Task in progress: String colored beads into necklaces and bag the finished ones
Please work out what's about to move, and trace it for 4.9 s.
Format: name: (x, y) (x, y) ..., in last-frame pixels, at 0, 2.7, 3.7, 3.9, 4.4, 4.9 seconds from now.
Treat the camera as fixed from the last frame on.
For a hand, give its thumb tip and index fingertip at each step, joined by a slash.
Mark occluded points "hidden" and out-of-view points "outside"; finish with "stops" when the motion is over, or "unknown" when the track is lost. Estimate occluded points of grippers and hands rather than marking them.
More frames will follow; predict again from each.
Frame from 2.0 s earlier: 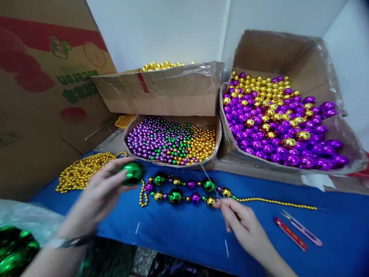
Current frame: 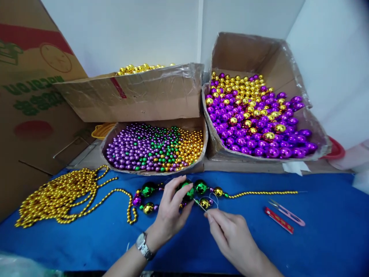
long beading needle: (200, 205) (192, 209) (194, 214) (195, 214) (198, 211) (194, 200)
large green bead: hidden hidden (174, 188) (174, 188) (181, 192) (197, 204)
right hand: (213, 217)/(206, 221) (217, 227)/(208, 229) (218, 234)/(209, 233) (217, 235)/(208, 232) (215, 230)/(206, 225) (216, 222)/(208, 222)

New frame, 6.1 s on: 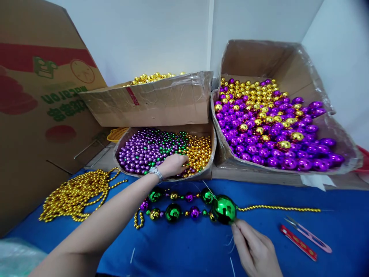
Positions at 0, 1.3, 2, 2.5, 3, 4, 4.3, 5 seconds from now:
long beading needle: (212, 194) (213, 200) (229, 228) (253, 224) outside outside outside (276, 177)
partly strung bead necklace: (184, 209) (184, 209) (184, 209) (184, 209) (194, 211) (190, 202) (192, 195) (212, 191)
large green bead: (224, 209) (224, 213) (236, 239) (246, 240) (236, 230) (223, 216) (222, 207) (226, 209)
small gold bead: hidden (200, 181) (231, 228) (242, 238) (252, 246) (234, 211) stops
left hand: (187, 167)/(187, 167) (203, 182)/(201, 178) (229, 225)/(232, 227) (255, 221)/(258, 220) (258, 261)/(249, 245) (225, 227)/(228, 204) (210, 214)/(226, 197) (233, 135)/(234, 133)
right hand: (235, 231)/(229, 230) (237, 237)/(232, 240) (246, 251)/(241, 252) (256, 239)/(243, 231) (346, 236)/(318, 224) (356, 201)/(341, 193) (344, 193)/(327, 188) (281, 200)/(267, 195)

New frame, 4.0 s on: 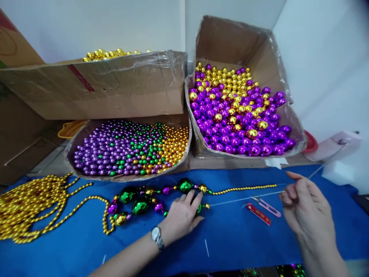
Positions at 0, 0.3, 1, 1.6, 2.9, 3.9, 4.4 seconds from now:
long beading needle: (323, 165) (311, 160) (242, 167) (210, 181) (208, 187) (201, 178) (199, 180)
partly strung bead necklace: (160, 203) (162, 197) (168, 196) stops
large green bead: (197, 209) (196, 200) (199, 202) stops
large purple bead: hidden hidden hidden (192, 155) (203, 178) (210, 190) (207, 190)
small green bead: hidden hidden hidden hidden hidden (170, 147) (186, 161)
left hand: (200, 217)/(203, 195) (186, 208)/(200, 189) (206, 128)/(207, 125) (187, 150)/(192, 146) (208, 183)/(200, 162) (170, 147)/(173, 145) (184, 159)/(186, 159)
right hand: (299, 181)/(290, 176) (291, 176)/(281, 172) (245, 188)/(235, 184) (226, 207)/(217, 202) (220, 205)/(213, 196) (219, 204)/(213, 201) (218, 205)/(211, 199)

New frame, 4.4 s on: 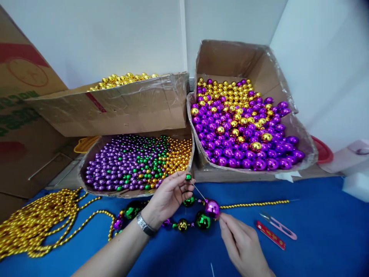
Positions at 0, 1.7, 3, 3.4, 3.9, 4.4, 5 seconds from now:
long beading needle: (203, 197) hidden (214, 193) (219, 199) (214, 203) (209, 203) (215, 200)
large purple bead: (212, 209) hidden (228, 212) (227, 209) (222, 213) (219, 218) (226, 216)
small green bead: (189, 178) hidden (218, 198) (218, 195) (213, 201) (211, 207) (219, 205)
large gold bead: hidden (229, 129) (205, 176) (211, 184) (207, 191) (204, 200) (213, 195)
left hand: (186, 176)/(189, 175) (233, 135)/(231, 128) (209, 176)/(205, 168) (212, 183)/(210, 174) (212, 193)/(204, 180) (206, 200)/(203, 184) (160, 169)/(162, 169)

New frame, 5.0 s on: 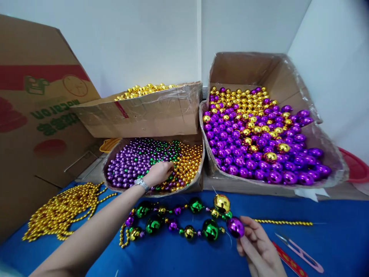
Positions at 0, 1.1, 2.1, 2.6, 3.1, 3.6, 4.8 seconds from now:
long beading needle: (225, 209) (222, 210) (220, 208) (221, 208) (220, 210) (229, 220) hidden
small green bead: (229, 215) (226, 214) (224, 212) (225, 212) (225, 215) (232, 224) hidden
large gold bead: (222, 204) (218, 203) (217, 201) (218, 202) (217, 204) (228, 214) hidden
small light purple bead: hidden hidden (206, 181) (208, 184) (209, 185) (230, 204) (255, 255)
left hand: (171, 172)/(173, 172) (166, 175)/(170, 178) (201, 180)/(204, 176) (202, 184)/(204, 178) (202, 182)/(202, 180) (226, 207)/(223, 200) outside/(265, 239)
right hand: (242, 232)/(240, 220) (241, 231)/(239, 219) (243, 230)/(241, 219) (244, 234)/(243, 222) (245, 235)/(243, 223) (245, 241)/(243, 231) unknown

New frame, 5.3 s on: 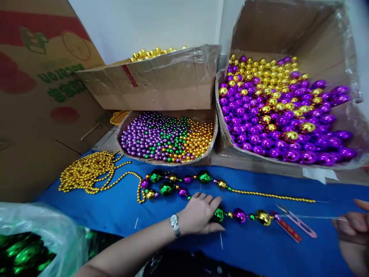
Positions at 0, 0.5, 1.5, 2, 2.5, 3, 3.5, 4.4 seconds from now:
long beading needle: hidden (360, 175) (301, 175) (281, 174) (236, 180) (222, 189) (221, 190) (220, 196)
partly strung bead necklace: (183, 189) (187, 196) (187, 194) (187, 194) (187, 194) (194, 195) (197, 194) (197, 194)
large green bead: (218, 214) (206, 200) stops
large green bead: hidden hidden hidden hidden (140, 171) (201, 167) (203, 168) (210, 179)
left hand: (223, 233)/(221, 199) (169, 203)/(178, 193) unknown

